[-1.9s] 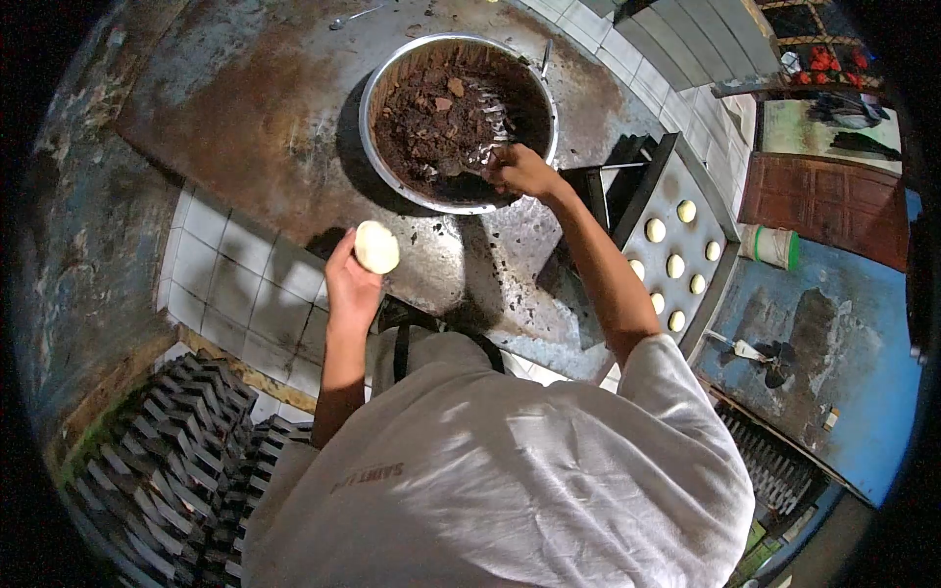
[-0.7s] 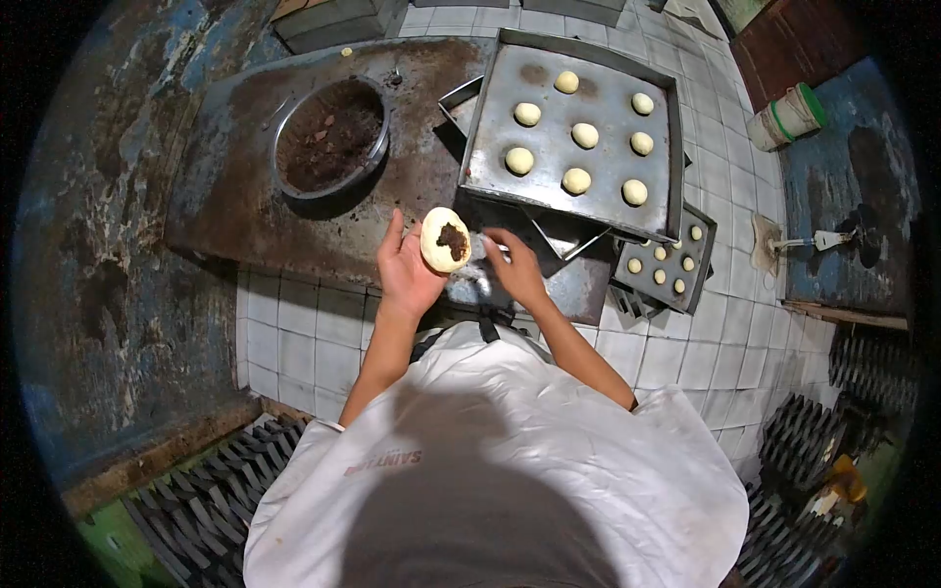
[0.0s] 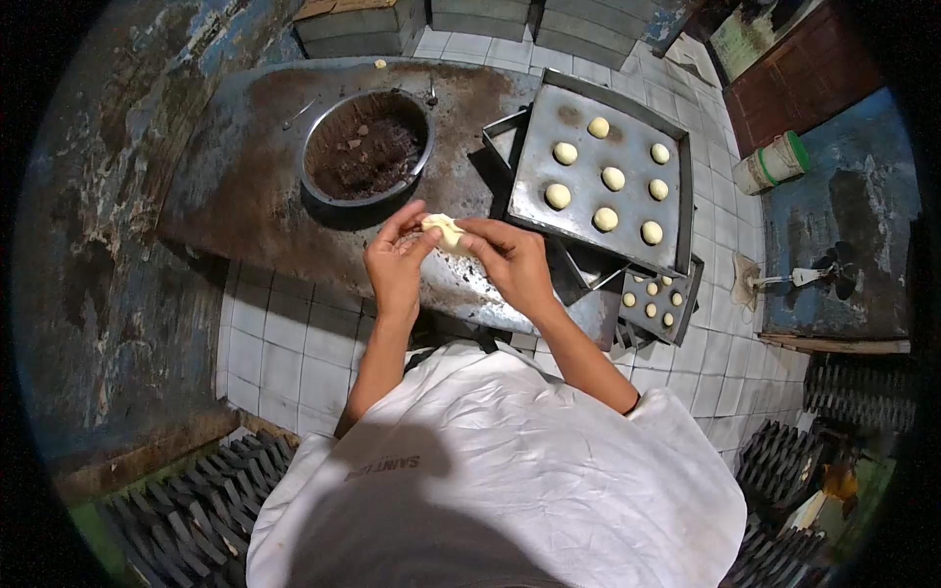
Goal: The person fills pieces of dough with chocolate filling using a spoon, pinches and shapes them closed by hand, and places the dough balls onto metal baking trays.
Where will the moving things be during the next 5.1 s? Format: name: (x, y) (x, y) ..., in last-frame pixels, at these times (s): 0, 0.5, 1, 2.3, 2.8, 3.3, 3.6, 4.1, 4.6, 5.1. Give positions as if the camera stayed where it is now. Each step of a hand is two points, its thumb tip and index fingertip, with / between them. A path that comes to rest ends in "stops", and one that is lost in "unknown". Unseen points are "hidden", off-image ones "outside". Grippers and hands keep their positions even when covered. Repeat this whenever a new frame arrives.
metal spoon: hidden hidden hidden hidden (540, 296) (540, 296) (540, 296) (535, 299) (530, 302) (399, 156)
pale dough ball: (443, 229) (398, 231) (377, 229) (565, 197) (562, 109) stops
pale dough ball: (598, 128) (598, 128) (598, 128) (598, 128) (598, 128) (599, 122) (602, 131) (555, 213) (413, 238) (333, 245)
left hand: (437, 231)/(422, 206) (383, 221)/(402, 194) (346, 221)/(371, 208) (572, 165)/(579, 179) (411, 241)/(411, 237) (421, 241)/(420, 237) (513, 164)/(515, 161) (563, 193)/(563, 196) (395, 203)/(405, 207) (301, 222)/(311, 221)
right hand: (465, 249)/(462, 219) (396, 231)/(405, 223) (369, 236)/(379, 225) (559, 195)/(548, 187) (560, 119)/(564, 107) (593, 115)/(600, 103) (612, 126)/(614, 123) (583, 182)/(578, 191) (538, 310)/(544, 295) (397, 157)/(399, 152)

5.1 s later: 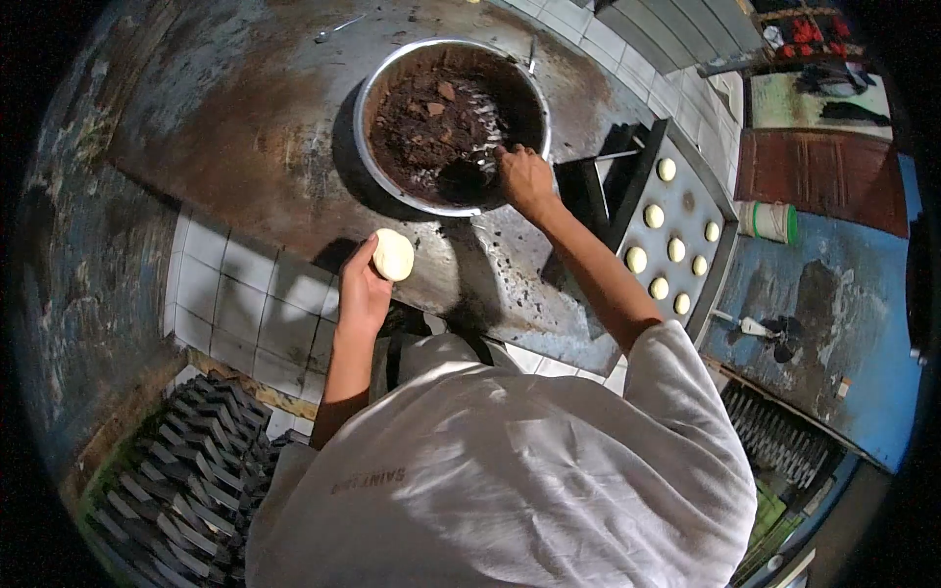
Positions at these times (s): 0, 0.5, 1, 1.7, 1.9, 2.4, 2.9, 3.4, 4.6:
metal spoon: (496, 153) (474, 168) (555, 292) (571, 326) (585, 338) stops
pale dough ball: (393, 254) (385, 249) (552, 282) (609, 342) (609, 351) (602, 350) (600, 370) (576, 350) (643, 313)
left hand: (372, 236)/(382, 232) (359, 233)/(370, 227) (545, 264)/(560, 260) (611, 331)/(623, 326) (614, 337)/(625, 330) (595, 373)/(609, 342) (603, 391)/(629, 372) (587, 348)/(604, 350) (662, 301)/(662, 309)
right hand: (501, 162)/(503, 154) (496, 170)/(493, 167) (565, 315)/(569, 314) (586, 340)/(586, 335) (639, 352)/(629, 329) (620, 373)/(631, 355) (608, 380)/(625, 364) (591, 364)/(615, 347) (654, 330)/(660, 317)

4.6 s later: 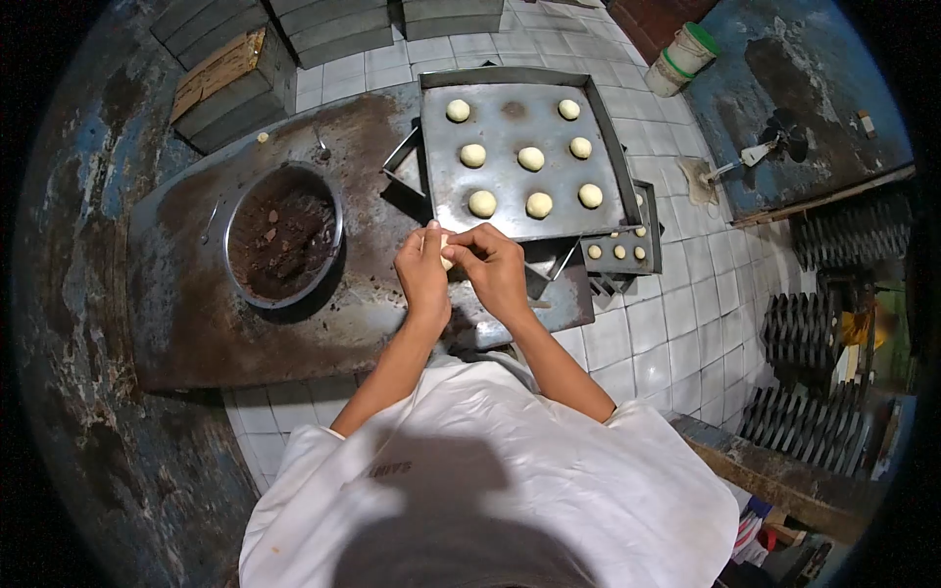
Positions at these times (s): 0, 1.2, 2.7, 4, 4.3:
pale dough ball: (457, 110) (457, 110) (671, 239) (617, 185) (617, 185)
pale dough ball: (444, 251) hidden (686, 272) (635, 208) (635, 208)
metal baking tray with spaced dough balls: (523, 153) (523, 153) (664, 293) (629, 224) (629, 224)
metal baking tray with clustered dough balls: (406, 166) (406, 166) (520, 165) (500, 164) (505, 170)
left hand: (435, 227)/(448, 232) (355, 354)/(355, 346) (576, 249)/(570, 247) (571, 217)/(562, 219) (569, 221)/(563, 221)
right hand: (450, 257)/(453, 241) (500, 105)/(502, 87) (681, 371)/(678, 374) (600, 236)/(599, 244) (601, 234)/(602, 241)

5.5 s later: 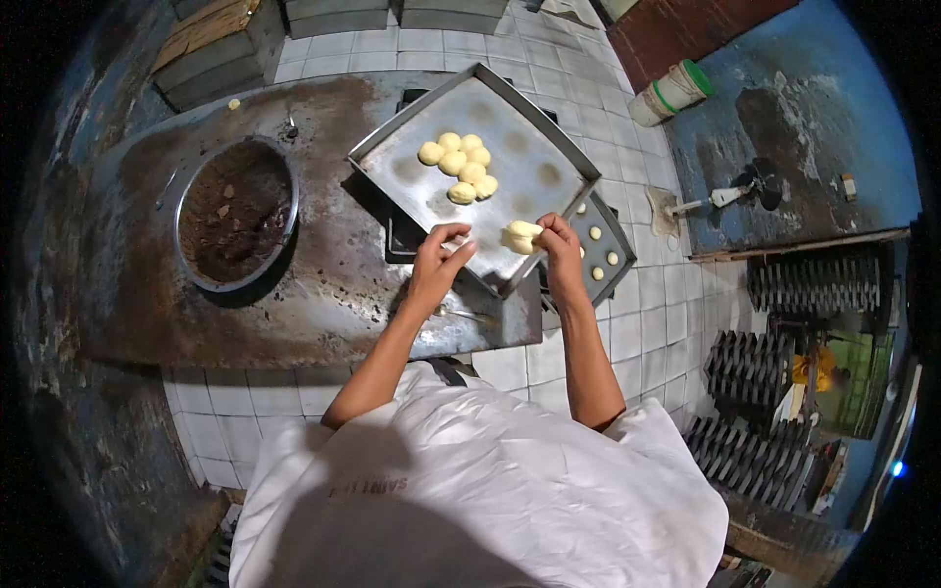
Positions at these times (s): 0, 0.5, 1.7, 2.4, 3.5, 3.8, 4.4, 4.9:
metal spoon: hidden hidden (258, 230) (265, 237) (445, 323) hidden hidden hidden
pale dough ball: (522, 235) (517, 305) (213, 330) (208, 324) (404, 333) (412, 350) (300, 361) (200, 400)
left hand: (472, 243)/(469, 233) (506, 295)/(497, 284) (195, 321)/(211, 315) (194, 321)/(202, 315) (338, 315)/(385, 303) (362, 323)/(407, 321) (313, 378)/(301, 339) (195, 402)/(190, 364)
right hand: (538, 231)/(535, 233) (531, 286)/(525, 289) (245, 241)/(242, 237) (259, 242)/(261, 236) (453, 330)/(458, 329) (428, 303)/(386, 311) (326, 357)/(304, 333) (239, 372)/(213, 350)

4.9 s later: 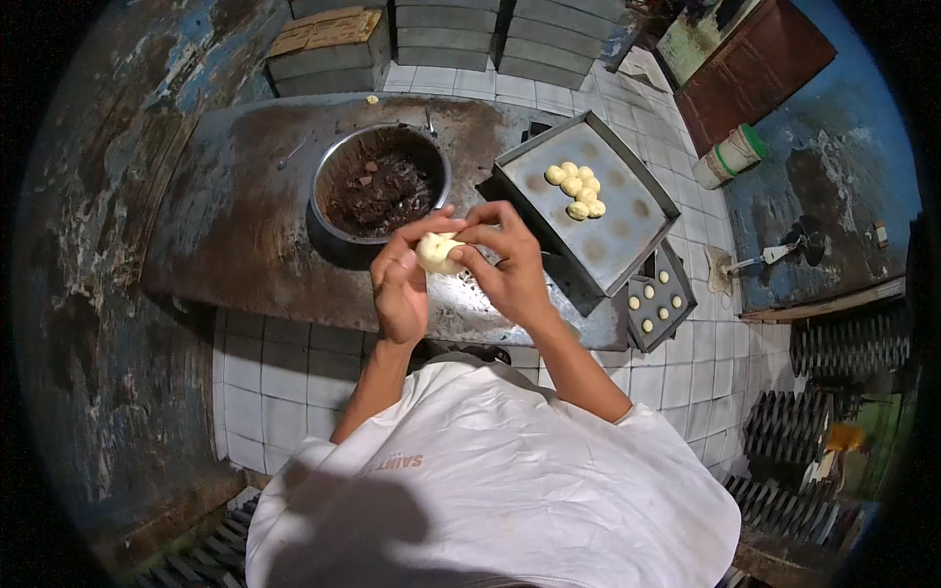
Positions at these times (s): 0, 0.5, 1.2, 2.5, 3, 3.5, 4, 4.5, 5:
metal spoon: hidden (556, 314) (556, 314) (556, 314) (556, 314) (556, 314) (550, 301) (544, 288) (411, 170)
pale dough ball: (440, 253) (403, 229) (387, 230) (610, 246) (606, 248) stops
pale dough ball: (578, 210) (578, 210) (578, 210) (578, 210) (578, 210) (581, 209) (569, 243) (432, 286) (334, 283)
left hand: (425, 257)/(441, 220) (382, 205)/(396, 205) (365, 220)/(384, 202) (555, 251)/(554, 242) (439, 301)/(438, 295) (532, 236)/(528, 231) (578, 233)/(579, 231) (419, 260)/(424, 262) (311, 266)/(318, 265)
right hand: (459, 256)/(459, 221) (416, 250)/(409, 220) (396, 249)/(396, 224) (609, 249)/(616, 236) (601, 213)/(620, 205) (591, 205)/(589, 200) (593, 222)/(584, 232) (557, 301)/(556, 289) (422, 178)/(420, 175)

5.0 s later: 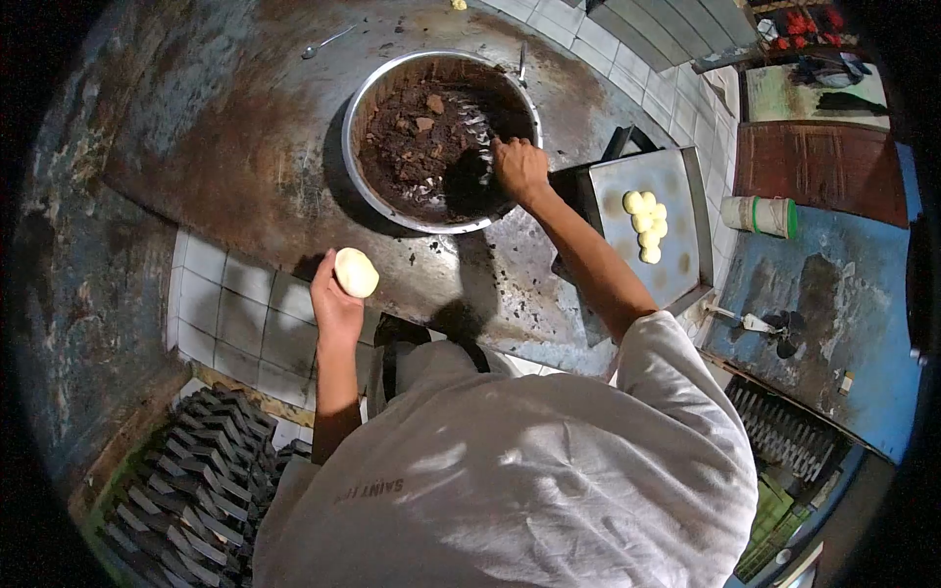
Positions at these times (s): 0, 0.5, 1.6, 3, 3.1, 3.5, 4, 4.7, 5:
metal spoon: (491, 137) (470, 192) (579, 333) hidden hidden (569, 350) (569, 350) (569, 350) hidden
pale dough ball: (356, 272) (379, 247) (592, 341) (559, 380) (561, 384) (536, 364) (504, 344) (569, 337) hidden
left hand: (331, 253)/(340, 249) (352, 232)/(361, 225) (600, 336)/(612, 332) (564, 416)/(594, 400) (570, 421)/(599, 406) (547, 385)/(567, 378) (502, 352)/(520, 340) (596, 316)/(591, 326) (660, 341)/(649, 350)
right hand: (502, 154)/(500, 147) (492, 196)/(498, 198) (593, 351)/(589, 351) (580, 397)/(597, 386) (573, 407)/(582, 388) (544, 394)/(564, 382) (516, 390)/(524, 373) (585, 370)/(595, 357) (642, 357)/(654, 336)

